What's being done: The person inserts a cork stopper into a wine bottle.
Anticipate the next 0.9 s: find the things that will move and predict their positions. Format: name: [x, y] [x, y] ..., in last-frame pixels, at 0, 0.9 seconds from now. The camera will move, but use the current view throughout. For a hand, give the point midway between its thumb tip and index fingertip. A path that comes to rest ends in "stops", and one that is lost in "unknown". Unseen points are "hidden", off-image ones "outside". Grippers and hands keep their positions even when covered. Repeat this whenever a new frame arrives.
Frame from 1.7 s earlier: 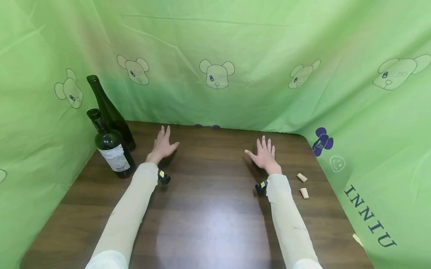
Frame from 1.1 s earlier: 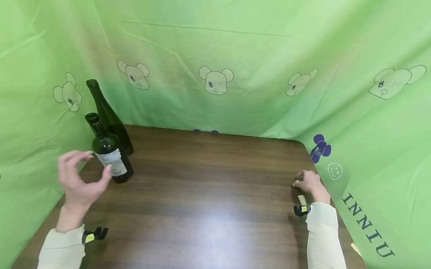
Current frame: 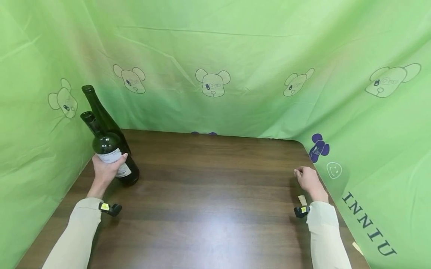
green wine bottle with white label: [112, 153] [190, 148]
beige cork stopper: [296, 173] [245, 122]
left hand: [123, 151] [199, 149]
right hand: [301, 172] [249, 122]

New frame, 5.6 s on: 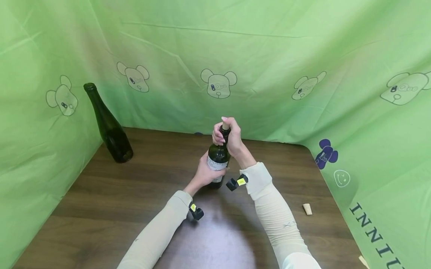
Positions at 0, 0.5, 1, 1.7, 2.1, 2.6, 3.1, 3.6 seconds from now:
beige cork stopper: [226, 126] [225, 126] [225, 125] [225, 125] [225, 125] [225, 124] [226, 124] [237, 129]
right hand: [227, 128] [227, 127] [227, 126] [226, 126] [226, 126] [226, 126] [219, 134] [225, 141]

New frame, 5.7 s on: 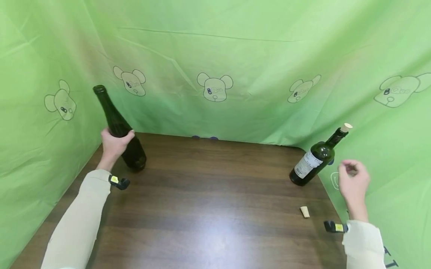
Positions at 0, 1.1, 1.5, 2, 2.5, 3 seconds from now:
unlabelled dark green bottle: [121, 132] [203, 161] [213, 165] [217, 170] stops
beige cork stopper: [304, 211] [293, 202] [264, 152] [242, 127] [227, 128] [224, 129]
left hand: [132, 129] [215, 161] [225, 167] [229, 173] stops
right hand: [345, 163] [296, 202] [265, 154] [242, 127] [227, 128] [224, 128]

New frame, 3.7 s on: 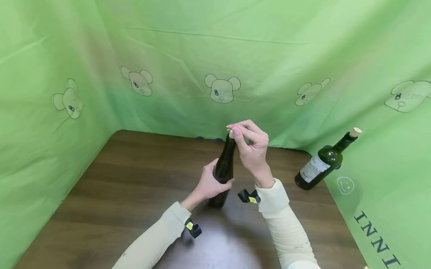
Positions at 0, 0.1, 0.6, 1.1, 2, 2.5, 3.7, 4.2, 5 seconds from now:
unlabelled dark green bottle: [223, 173] [223, 172] [224, 172] [223, 172] [223, 171] [223, 171] [223, 170] [224, 169] [264, 182]
beige cork stopper: [232, 134] [231, 133] [233, 134] [233, 134] [233, 134] [232, 134] [232, 132] [234, 129] [297, 141]
left hand: [236, 175] [235, 175] [236, 174] [235, 173] [236, 173] [235, 172] [235, 170] [235, 170] [231, 187]
right hand: [235, 129] [234, 130] [226, 128] [233, 136] [235, 136] [232, 135] [233, 134] [229, 136] [277, 152]

